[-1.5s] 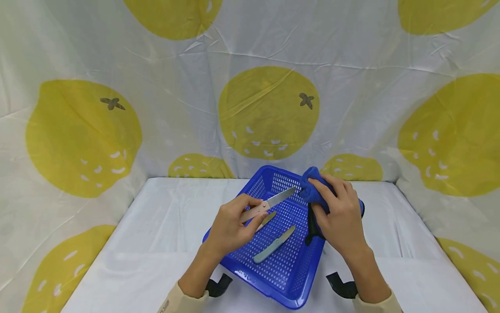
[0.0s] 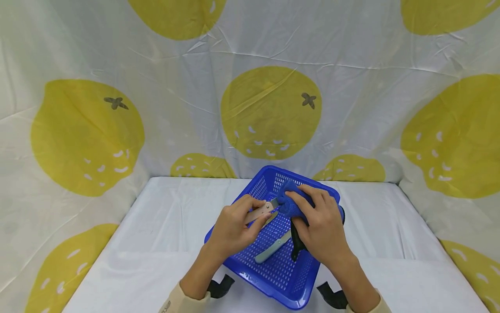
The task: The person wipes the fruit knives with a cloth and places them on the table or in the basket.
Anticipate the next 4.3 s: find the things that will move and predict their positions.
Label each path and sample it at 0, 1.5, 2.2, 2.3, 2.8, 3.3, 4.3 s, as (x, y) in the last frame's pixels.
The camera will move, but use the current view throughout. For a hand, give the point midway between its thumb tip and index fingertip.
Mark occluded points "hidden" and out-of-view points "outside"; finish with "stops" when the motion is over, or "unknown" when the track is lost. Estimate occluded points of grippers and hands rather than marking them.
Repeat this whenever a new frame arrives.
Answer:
pink-handled fruit knife: (269, 207) (262, 209) (268, 206) (268, 206) (266, 203) (265, 221) (266, 243)
blue cloth with black trim: (297, 211) (286, 216) (300, 208) (303, 206) (324, 198) (324, 198) (353, 224)
left hand: (262, 212) (261, 212) (261, 212) (260, 212) (256, 210) (261, 212) (239, 200)
right hand: (285, 204) (274, 212) (289, 200) (293, 197) (317, 187) (316, 186) (344, 204)

